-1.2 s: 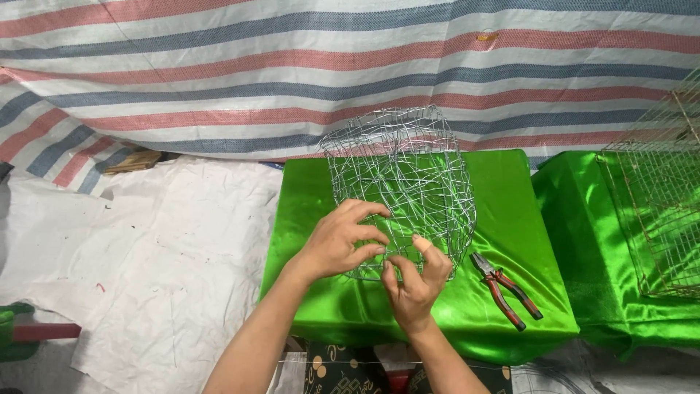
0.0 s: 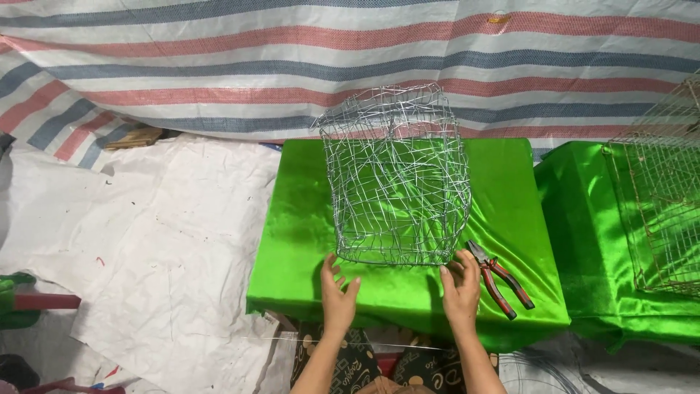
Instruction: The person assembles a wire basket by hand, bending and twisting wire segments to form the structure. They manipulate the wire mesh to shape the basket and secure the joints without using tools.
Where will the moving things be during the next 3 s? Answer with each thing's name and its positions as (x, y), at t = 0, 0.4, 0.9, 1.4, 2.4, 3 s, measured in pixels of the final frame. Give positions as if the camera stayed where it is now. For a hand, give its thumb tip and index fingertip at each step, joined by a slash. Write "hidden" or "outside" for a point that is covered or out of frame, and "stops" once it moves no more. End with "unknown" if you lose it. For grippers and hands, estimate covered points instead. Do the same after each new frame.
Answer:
silver wire basket: (395, 177) (395, 177) (395, 177) (396, 167) (392, 149) (391, 150)
left hand: (358, 277)/(332, 253) (376, 291)/(371, 268) (379, 275)/(380, 258) (386, 243)/(392, 243) (395, 211)/(396, 207) (394, 216)/(397, 214)
right hand: (444, 268)/(456, 252) (445, 266)/(454, 251) (435, 269)/(445, 262) (434, 260)/(456, 245) (432, 236)/(457, 220) (432, 232)/(455, 213)

